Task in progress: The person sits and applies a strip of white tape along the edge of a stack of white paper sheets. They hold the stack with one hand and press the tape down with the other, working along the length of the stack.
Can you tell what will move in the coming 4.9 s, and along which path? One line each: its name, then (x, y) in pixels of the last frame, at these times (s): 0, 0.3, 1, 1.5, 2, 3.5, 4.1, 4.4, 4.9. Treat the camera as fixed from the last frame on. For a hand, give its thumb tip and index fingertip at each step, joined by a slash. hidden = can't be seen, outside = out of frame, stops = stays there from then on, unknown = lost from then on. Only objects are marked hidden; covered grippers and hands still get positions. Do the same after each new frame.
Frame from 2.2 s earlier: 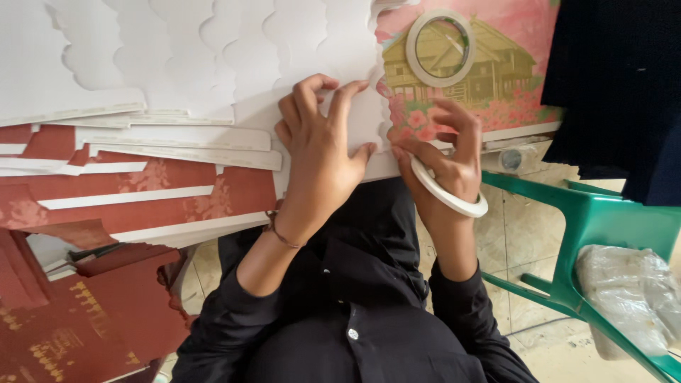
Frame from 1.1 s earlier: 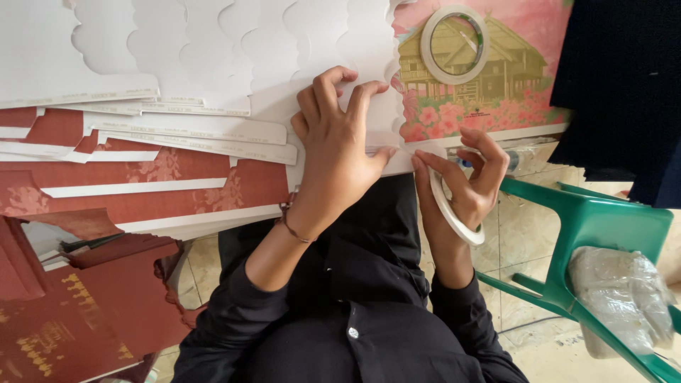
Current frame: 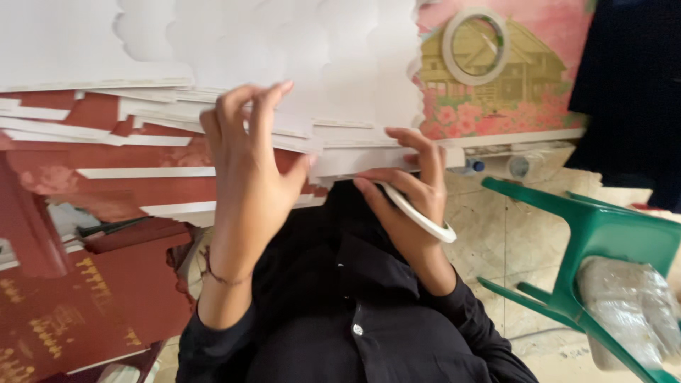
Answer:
white tape roll: (419, 213) (394, 207) (522, 196) (559, 198) (494, 193) (392, 205) (539, 205) (522, 195) (566, 200)
white scalloped paper sheet: hidden (358, 86) (376, 83) (384, 78) (349, 63) hidden hidden hidden hidden
white scalloped paper sheet: hidden hidden hidden hidden hidden (365, 89) (371, 89) (379, 88) (385, 83)
left hand: (312, 152)/(286, 90) (310, 165)/(277, 105) (322, 174)/(289, 99) (281, 147)/(319, 104) (380, 166)/(377, 93) (307, 162)/(277, 104) (323, 174)/(287, 107) (352, 170)/(312, 96) (277, 153)/(309, 131)
right hand: (357, 177)/(360, 176) (330, 168)/(336, 168) (466, 156)/(479, 158) (499, 144)/(511, 149) (447, 153)/(444, 152) (334, 168)/(338, 172) (482, 155)/(496, 161) (464, 155)/(481, 159) (519, 145)/(525, 147)

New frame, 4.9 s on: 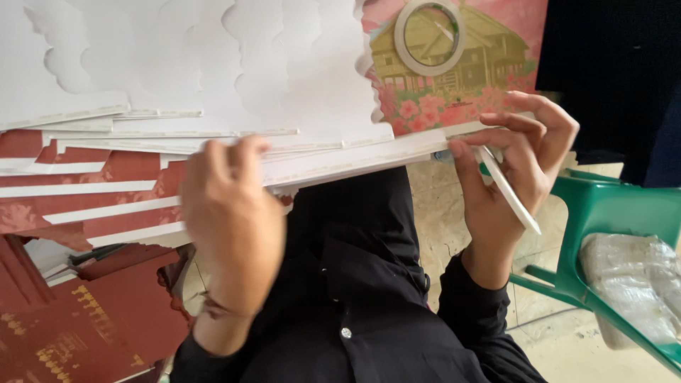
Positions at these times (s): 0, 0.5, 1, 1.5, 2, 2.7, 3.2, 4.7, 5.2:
white tape roll: (510, 190) (456, 179) (441, 192) (440, 225) (347, 213) (484, 186) (502, 189) (458, 233) (346, 214)
white scalloped paper sheet: (319, 90) (284, 83) hidden hidden hidden hidden hidden hidden hidden
white scalloped paper sheet: hidden hidden hidden hidden (297, 95) (311, 91) (319, 87) hidden hidden
left hand: (229, 170)/(257, 145) (309, 171)/(293, 108) (375, 152)/(360, 89) (372, 147)/(365, 99) (271, 179)/(224, 122) (279, 181)/(239, 120) (269, 149)/(299, 128) (365, 151)/(354, 98) (261, 180)/(221, 129)
right hand: (456, 139)/(468, 139) (399, 147)/(402, 147) (396, 150)/(398, 154) (393, 182)/(396, 172) (283, 181)/(287, 183) (426, 150)/(437, 153) (450, 135)/(462, 139) (418, 180)/(423, 174) (282, 184)/(284, 186)

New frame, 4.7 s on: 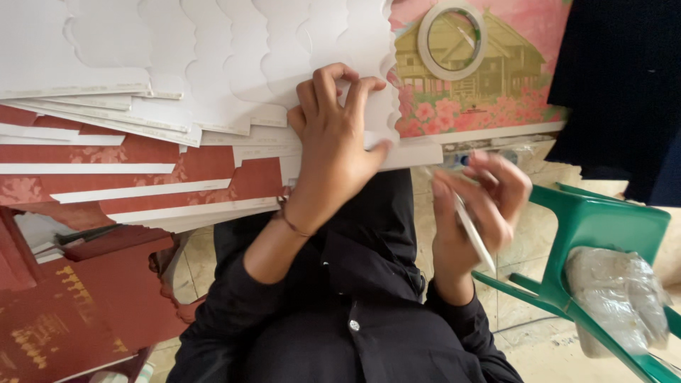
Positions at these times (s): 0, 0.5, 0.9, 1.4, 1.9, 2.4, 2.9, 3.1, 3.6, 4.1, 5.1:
white tape roll: (475, 234) (362, 208) (403, 212) (373, 213) (373, 217) (499, 189) (548, 194) (493, 191) (455, 180) (442, 206) (372, 212)
white scalloped paper sheet: hidden (328, 84) (328, 84) (328, 84) (328, 84) (341, 81) (347, 75) (300, 76) hidden hidden hidden
left hand: (380, 146)/(378, 91) (275, 167)/(241, 111) (289, 171)/(248, 109) (278, 169)/(255, 117) (297, 162)/(258, 110) (289, 173)/(264, 113) (266, 151)/(296, 110) (208, 126)/(225, 121) (373, 147)/(366, 87) (377, 148)/(366, 85) (303, 162)/(245, 98)
right hand: (438, 179)/(442, 173) (299, 173)/(301, 174) (354, 150)/(382, 119) (313, 179)/(302, 169) (315, 170)/(315, 141) (441, 151)/(454, 154) (485, 139)/(499, 141) (429, 148)/(441, 146) (406, 140)/(403, 142) (397, 156)/(402, 161) (315, 165)/(320, 146)

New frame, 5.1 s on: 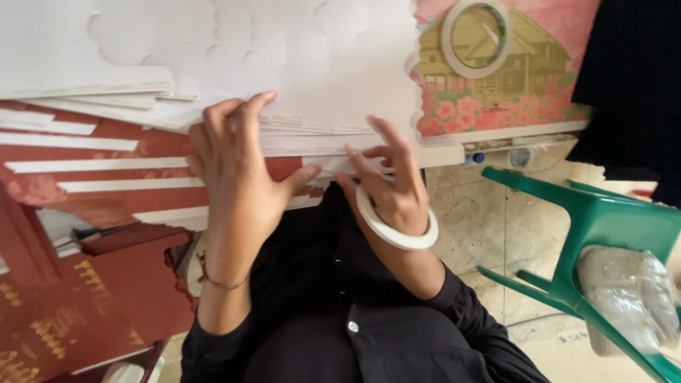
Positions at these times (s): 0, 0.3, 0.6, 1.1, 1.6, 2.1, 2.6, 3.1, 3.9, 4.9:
white tape roll: (397, 216) (522, 198) (517, 195) (553, 205) (489, 183) (476, 197) (438, 215) (386, 209) (509, 194) (472, 189)
white scalloped paper sheet: (356, 85) (361, 84) (369, 82) (366, 83) (321, 65) hidden hidden hidden hidden hidden
left hand: (326, 164)/(270, 100) (314, 174)/(270, 103) (341, 172)/(304, 109) (257, 153)/(285, 127) (383, 143)/(401, 92) (413, 141)/(403, 72) (339, 135)/(321, 72) (312, 165)/(274, 102) (387, 153)/(354, 103) (391, 148)/(403, 85)
right hand: (339, 168)/(345, 149) (464, 151)/(478, 157) (459, 152)/(479, 157) (502, 150)/(515, 152) (441, 144)/(444, 144) (437, 151)/(436, 154) (377, 181)/(380, 177) (323, 171)/(328, 173) (456, 152)/(468, 156) (422, 145)/(427, 134)

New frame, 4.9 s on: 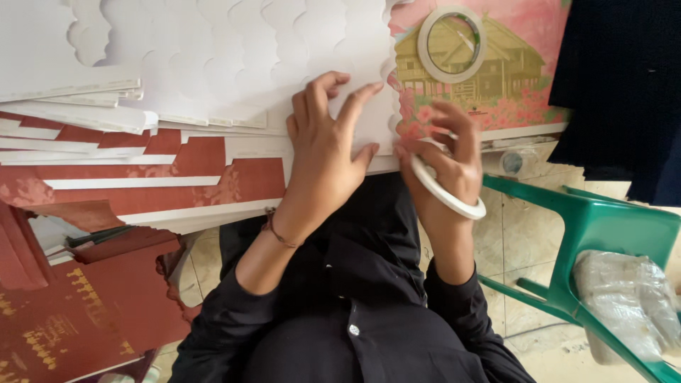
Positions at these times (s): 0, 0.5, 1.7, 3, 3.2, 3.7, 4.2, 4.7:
white tape roll: (448, 186) (437, 209) (395, 206) (505, 190) (496, 185) (493, 189) (462, 179) (459, 204)
white scalloped paper sheet: hidden hidden (325, 97) (342, 81) (339, 78) (318, 69) hidden hidden
left hand: (371, 149)/(377, 87) (379, 149)/(363, 82) (319, 260)/(325, 263) (298, 174)/(270, 114) (349, 164)/(309, 96) (234, 128)/(268, 112) (384, 141)/(379, 86) (389, 144)/(382, 93)
right hand: (399, 145)/(403, 134) (397, 161)/(399, 166) (337, 172)/(336, 168) (447, 153)/(457, 154) (443, 153)/(451, 155) (437, 142)/(449, 146) (417, 141)/(416, 140) (410, 158)/(412, 158)

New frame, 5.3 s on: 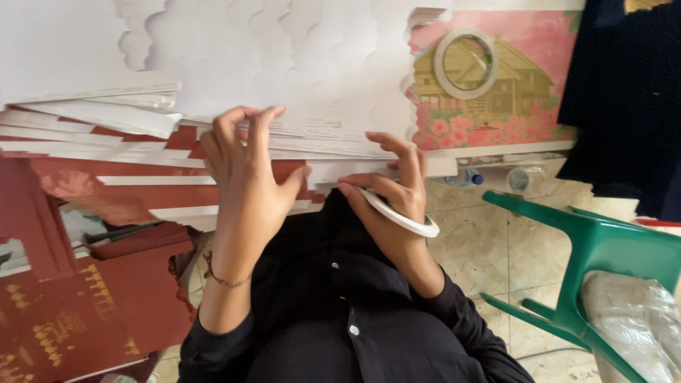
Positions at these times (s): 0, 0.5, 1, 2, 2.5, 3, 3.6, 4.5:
white tape roll: (400, 213) (414, 218) (505, 202) (475, 194) (468, 213) (421, 218) (385, 216) (531, 213)
left hand: (305, 169)/(280, 112) (320, 182)/(285, 120) (369, 173)/(335, 108) (401, 158)/(402, 106) (409, 163)/(401, 105) (317, 141)/(300, 87) (309, 179)/(280, 120) (403, 182)/(383, 120)
right hand: (341, 183)/(342, 183) (364, 175)/(365, 164) (455, 163)/(464, 167) (431, 157)/(431, 156) (429, 169)/(426, 169) (371, 180)/(370, 177) (334, 179)/(341, 146) (481, 160)/(498, 166)

